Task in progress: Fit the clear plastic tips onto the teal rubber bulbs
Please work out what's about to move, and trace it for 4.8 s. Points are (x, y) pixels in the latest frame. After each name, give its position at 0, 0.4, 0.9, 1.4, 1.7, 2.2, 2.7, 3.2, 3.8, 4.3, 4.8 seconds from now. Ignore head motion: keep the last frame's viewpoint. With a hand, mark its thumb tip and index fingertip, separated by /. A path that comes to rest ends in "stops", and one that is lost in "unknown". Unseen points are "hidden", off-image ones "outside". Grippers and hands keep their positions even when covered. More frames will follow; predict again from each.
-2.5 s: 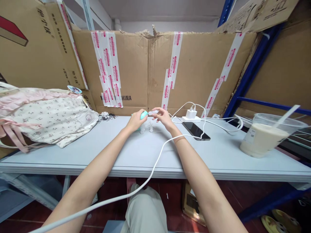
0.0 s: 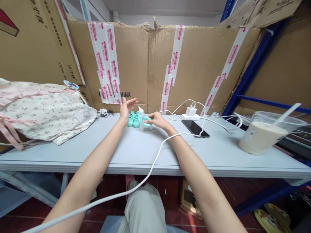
teal rubber bulb: (147, 122) (146, 124) (146, 115) (133, 106) (112, 117) stops
clear plastic tip: (141, 112) (140, 117) (147, 105) (128, 95) (110, 109) stops
clear plastic tip: (150, 125) (150, 125) (150, 125) (150, 125) (150, 125) (150, 125) (150, 126) (149, 110) (133, 105) (134, 105) (136, 106)
left hand: (124, 96)/(137, 99) (126, 95)/(138, 100) (146, 107)/(146, 108) (132, 103)/(129, 100) (113, 112)/(109, 111) (112, 114)/(108, 112) (113, 106)/(105, 102) (148, 112)/(149, 109) (135, 105)/(134, 101) (136, 106)/(135, 103) (139, 108)/(138, 103)
right hand: (144, 122)/(144, 121) (142, 124)/(146, 126) (144, 116)/(143, 113) (148, 113)/(147, 110) (152, 118)/(151, 118) (152, 118)/(151, 119) (152, 125)/(151, 125) (151, 108)/(151, 110) (148, 120)/(147, 121) (148, 121)/(146, 123) (148, 113)/(147, 114)

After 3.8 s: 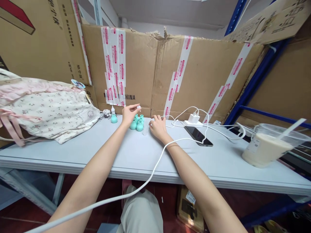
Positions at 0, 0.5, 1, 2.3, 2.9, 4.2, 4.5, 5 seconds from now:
clear plastic tip: (139, 107) (139, 108) (142, 109) (153, 113) (155, 113) (156, 111) (159, 113) (165, 130)
left hand: (141, 108)/(140, 104) (141, 109)/(140, 106) (144, 111)/(144, 106) (154, 115)/(156, 113) (156, 113)/(155, 111) (156, 112)/(155, 110) (154, 115)/(153, 110) (134, 111)/(135, 110)
right hand: (152, 124)/(150, 125) (151, 124)/(150, 126) (153, 117)/(152, 118) (153, 114)/(152, 113) (155, 113)/(155, 114) (156, 108)/(150, 112) (161, 109)/(160, 111) (164, 129)/(165, 127)

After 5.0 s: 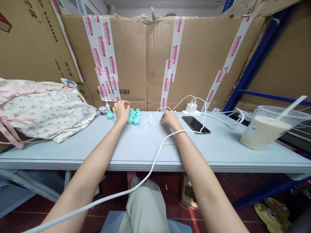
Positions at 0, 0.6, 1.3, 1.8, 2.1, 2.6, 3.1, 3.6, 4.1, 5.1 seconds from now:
clear plastic tip collar: (145, 122) (145, 122) (145, 122) (145, 122) (145, 122) (145, 126) (141, 100) (142, 100) (143, 102) (144, 104)
left hand: (128, 106)/(129, 104) (145, 116)/(142, 111) (142, 125)/(142, 122) (141, 126)/(140, 122) (145, 126)/(143, 121) (147, 129)/(150, 125) (142, 99)/(145, 101) (145, 104)/(146, 105) (145, 105)/(147, 106) (146, 105)/(146, 110)
right hand: (161, 121)/(162, 119) (154, 121)/(153, 122) (156, 120)/(156, 121) (155, 120)/(154, 121) (154, 120)/(153, 120) (153, 120)/(154, 121) (152, 104)/(153, 104) (151, 102)/(150, 102) (148, 105)/(146, 105) (147, 106)/(145, 99)

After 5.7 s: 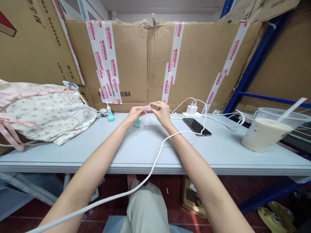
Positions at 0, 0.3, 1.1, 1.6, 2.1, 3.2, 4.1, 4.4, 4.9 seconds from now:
clear plastic tip: hidden hidden hidden hidden (159, 119) (150, 108) (149, 109) (149, 108) (149, 106)
clear plastic tip collar: (148, 107) (148, 107) (148, 108) (148, 106) (134, 103) (145, 107) (144, 108) (145, 107) (145, 105)
left hand: (148, 107)/(147, 112) (147, 105)/(146, 114) (148, 106)/(147, 113) (149, 106)/(149, 107) (135, 99)/(138, 101) (149, 107)/(147, 107) stops
right hand: (149, 107)/(148, 106) (149, 107)/(148, 107) (149, 108)/(148, 108) (150, 106)/(150, 105) (156, 120)/(157, 116) (149, 107)/(151, 107) (148, 108)/(150, 108) (149, 108)/(151, 108) (149, 106)/(151, 106)

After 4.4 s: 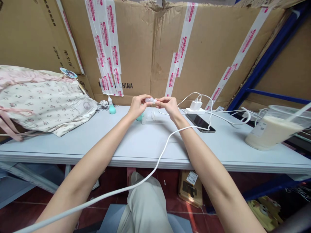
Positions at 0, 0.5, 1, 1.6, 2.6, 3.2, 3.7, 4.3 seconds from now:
clear plastic tip: (154, 101) (154, 99) (155, 100) (155, 101) (160, 98) stops
clear plastic tip collar: (149, 100) (150, 98) (151, 100) (152, 101) (156, 99) (154, 101) stops
teal rubber bulb: (134, 115) (134, 115) (134, 115) (134, 115) (134, 115) (133, 114) (136, 106) (146, 104)
left hand: (152, 102)/(152, 100) (152, 101)/(153, 99) (151, 102)/(153, 101) (151, 102)/(153, 103) (139, 109)/(134, 103) (135, 114)/(132, 108) (135, 101)/(132, 99) (151, 105)/(149, 100)
right hand: (154, 101)/(156, 101) (155, 99)/(156, 99) (154, 100)/(156, 100) (152, 101)/(156, 100) (160, 97)/(160, 97) (158, 99)/(158, 99) stops

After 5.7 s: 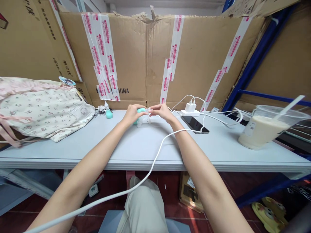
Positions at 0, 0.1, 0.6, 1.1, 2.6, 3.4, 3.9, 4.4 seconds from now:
clear plastic tip: (150, 112) (150, 112) (152, 113) (146, 94) (141, 95) (89, 96) (97, 104) (99, 105)
clear plastic tip collar: (147, 111) (147, 112) (148, 113) (145, 98) (142, 99) (93, 100) (99, 108) (100, 109)
teal rubber bulb: (141, 111) (141, 112) (143, 113) (144, 107) (145, 108) (100, 107) (103, 116) (104, 117)
left hand: (148, 112)/(147, 110) (148, 112)/(148, 110) (149, 114)/(150, 109) (140, 101)/(146, 98) (146, 107)/(144, 106) (99, 105)/(95, 107) (109, 109)/(104, 112) (109, 115)/(100, 114)
right hand: (147, 111)/(148, 110) (147, 112)/(147, 111) (148, 113)/(147, 112) (144, 106)/(144, 101) (142, 113)/(148, 102) (144, 115)/(141, 113) (143, 117)/(141, 117) (143, 120)/(141, 118)

